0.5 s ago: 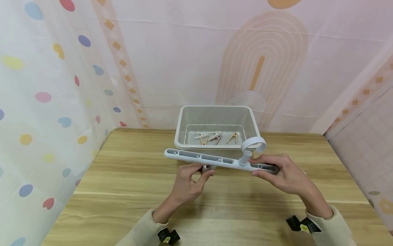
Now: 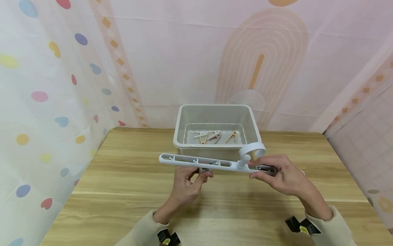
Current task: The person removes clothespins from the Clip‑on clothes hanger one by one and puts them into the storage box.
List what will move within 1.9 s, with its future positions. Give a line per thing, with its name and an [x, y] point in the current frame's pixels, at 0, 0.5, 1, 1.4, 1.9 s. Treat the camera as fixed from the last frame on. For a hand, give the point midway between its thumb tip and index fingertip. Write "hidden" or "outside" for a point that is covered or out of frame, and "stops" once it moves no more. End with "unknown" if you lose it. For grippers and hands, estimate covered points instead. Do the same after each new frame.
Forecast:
left hand: [203, 172] [202, 170] [201, 170] [194, 166] [193, 165]

